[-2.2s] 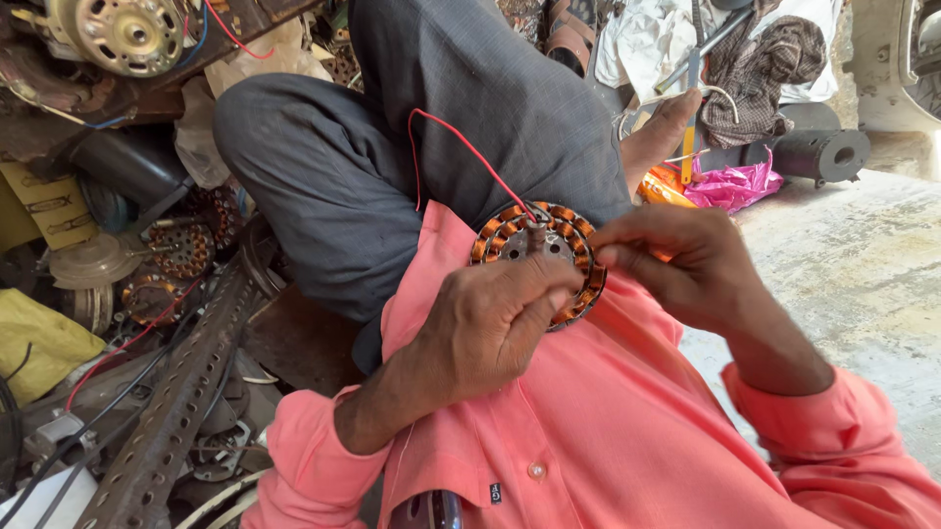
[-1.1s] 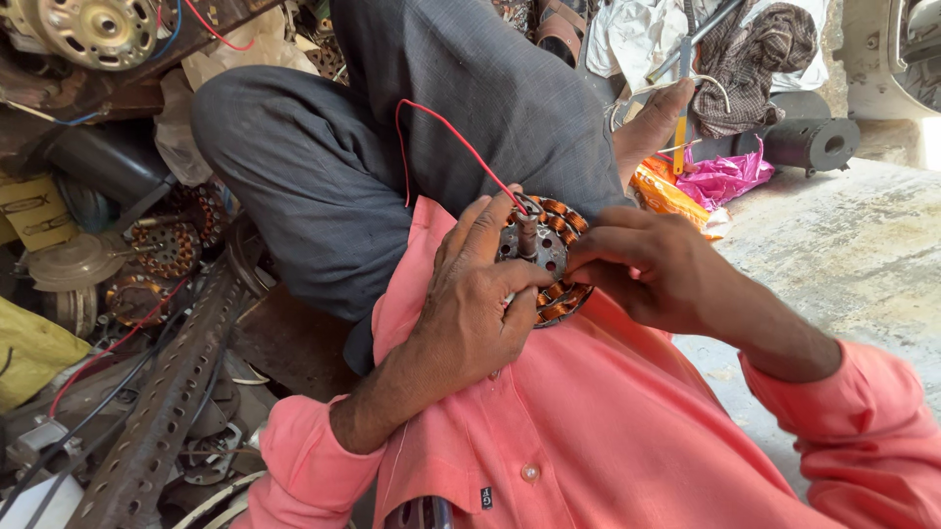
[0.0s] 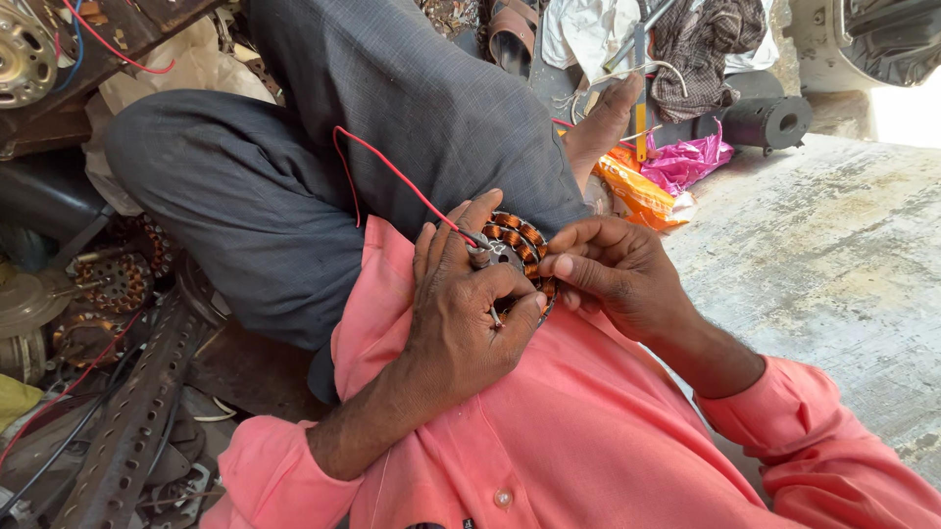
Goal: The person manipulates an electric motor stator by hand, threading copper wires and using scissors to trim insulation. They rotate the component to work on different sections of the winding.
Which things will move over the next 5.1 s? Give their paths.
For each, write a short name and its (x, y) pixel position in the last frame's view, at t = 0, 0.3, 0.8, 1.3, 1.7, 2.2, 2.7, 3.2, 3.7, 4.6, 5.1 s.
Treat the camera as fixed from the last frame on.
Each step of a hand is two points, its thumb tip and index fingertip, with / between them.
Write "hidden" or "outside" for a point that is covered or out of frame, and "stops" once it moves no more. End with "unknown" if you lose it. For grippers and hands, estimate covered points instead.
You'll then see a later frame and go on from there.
left hand: (533, 299)/(525, 293) (531, 299)/(522, 295) (532, 301)/(521, 298) (533, 307)/(521, 285) (524, 300)/(516, 286) (521, 301)/(520, 279) (533, 302)/(528, 288) (525, 302)/(520, 292) (529, 349)/(502, 299) (521, 346)/(507, 327) (521, 343)/(512, 318)
right hand: (566, 263)/(557, 250) (563, 263)/(556, 248) (560, 266)/(556, 252) (559, 269)/(554, 253) (551, 290)/(546, 271) (548, 286)/(551, 274) (560, 286)/(552, 271) (540, 294)/(540, 288) (554, 298)/(549, 285) (534, 333)/(520, 307) (535, 320)/(531, 301)

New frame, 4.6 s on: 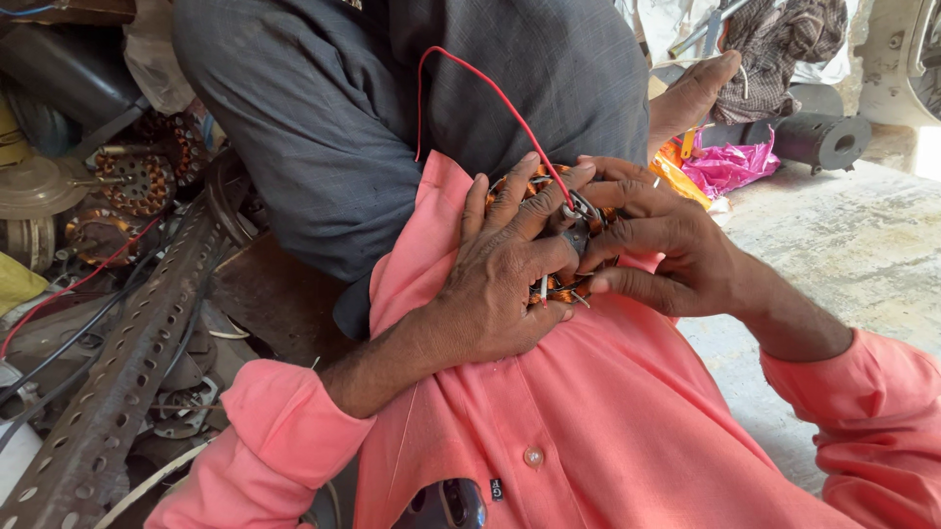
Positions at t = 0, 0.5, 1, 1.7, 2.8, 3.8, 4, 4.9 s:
copper-wound motor stator with red lead: (554, 235) (552, 232) (559, 237) (563, 232) (565, 224) stops
left hand: (567, 310)/(559, 287) (567, 308)/(564, 279) (585, 275)/(579, 261) (576, 264)/(569, 262) (583, 274)/(564, 274) (585, 273)/(569, 271) (588, 274)/(575, 263) (590, 272)/(581, 258)
right hand: (590, 295)/(582, 266) (596, 281)/(597, 260) (599, 282)/(599, 267) (619, 264)/(622, 235) (612, 270)/(614, 263) (607, 265)/(612, 257) (612, 262)/(611, 258) (650, 231)/(645, 217)

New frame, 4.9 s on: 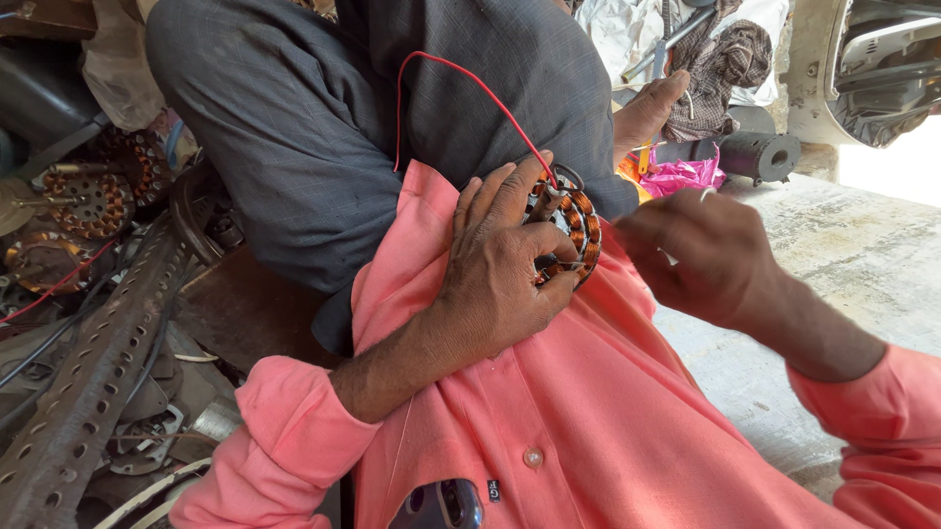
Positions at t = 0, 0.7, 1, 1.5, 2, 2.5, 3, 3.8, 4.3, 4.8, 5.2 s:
left hand: (572, 279)/(563, 265) (571, 279)/(564, 265) (569, 278)/(562, 263) (572, 279)/(563, 262) (574, 274)/(561, 265) (569, 279)/(560, 271) (569, 279)/(562, 275) (475, 283)/(464, 234) (556, 274)/(558, 257) (556, 279)/(548, 277) (574, 278)/(566, 271)
right hand: (627, 238)/(622, 225) (615, 270)/(582, 251) (607, 275)/(578, 256) (597, 272)/(586, 255) (621, 245)/(610, 237) (612, 267)/(582, 250) (602, 254)/(604, 259) (590, 278)/(596, 236) (581, 279)/(581, 267) (622, 245)/(624, 240) (588, 276)/(603, 251)

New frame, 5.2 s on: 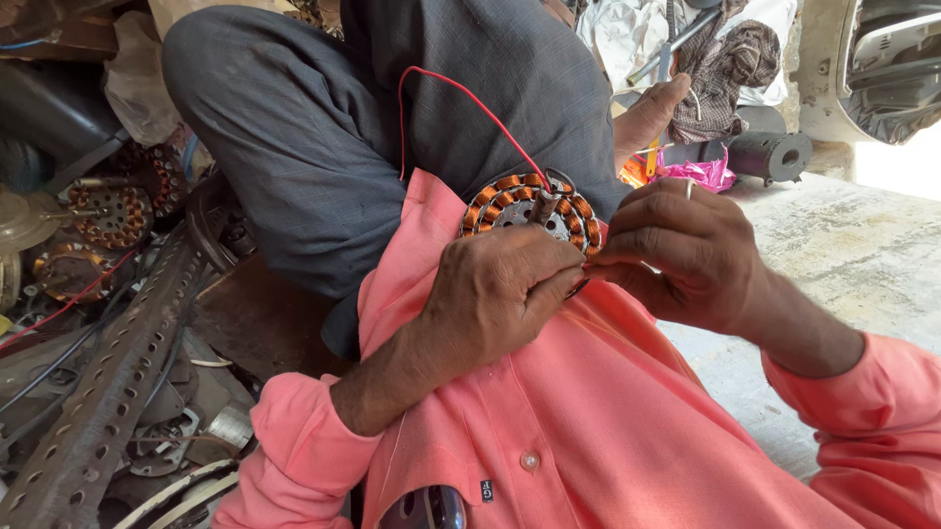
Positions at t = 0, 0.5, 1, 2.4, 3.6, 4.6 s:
left hand: (573, 275)/(566, 268) (560, 259)/(562, 248) (568, 263)/(564, 255) (580, 281)/(575, 271) (576, 285)/(562, 282) (572, 290)/(558, 285)
right hand: (588, 272)/(603, 248) (593, 298)/(585, 238) (595, 277)/(595, 260) (625, 279)/(594, 250) (587, 282)/(599, 274) (583, 272)/(581, 279)

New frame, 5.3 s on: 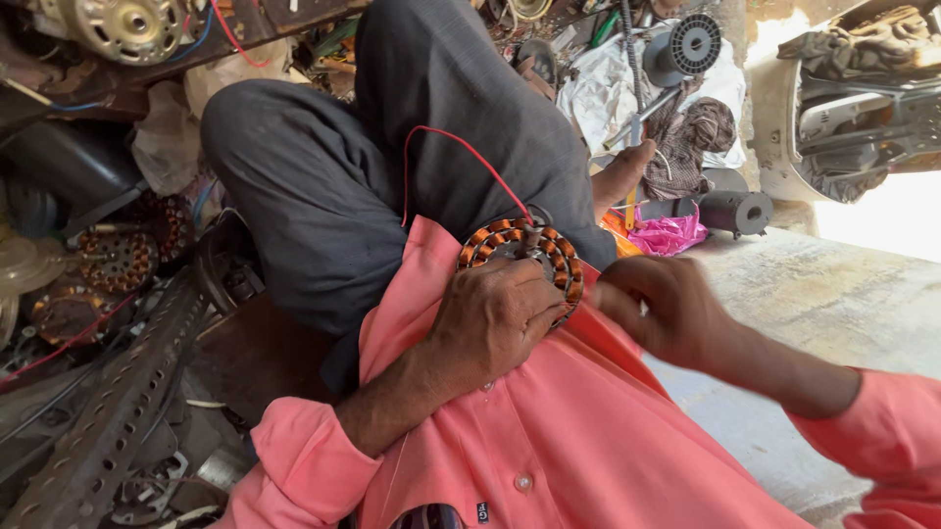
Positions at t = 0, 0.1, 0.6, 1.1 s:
copper-wound motor stator with red lead: (520, 269) (521, 266) (523, 263) (565, 281)
left hand: (565, 312)/(556, 306) (565, 313)/(556, 304) (568, 309)/(559, 303) (568, 315)/(571, 294)
right hand: (592, 301)/(601, 295) (595, 302)/(593, 286) (594, 310)/(587, 285) (599, 305)/(602, 270)

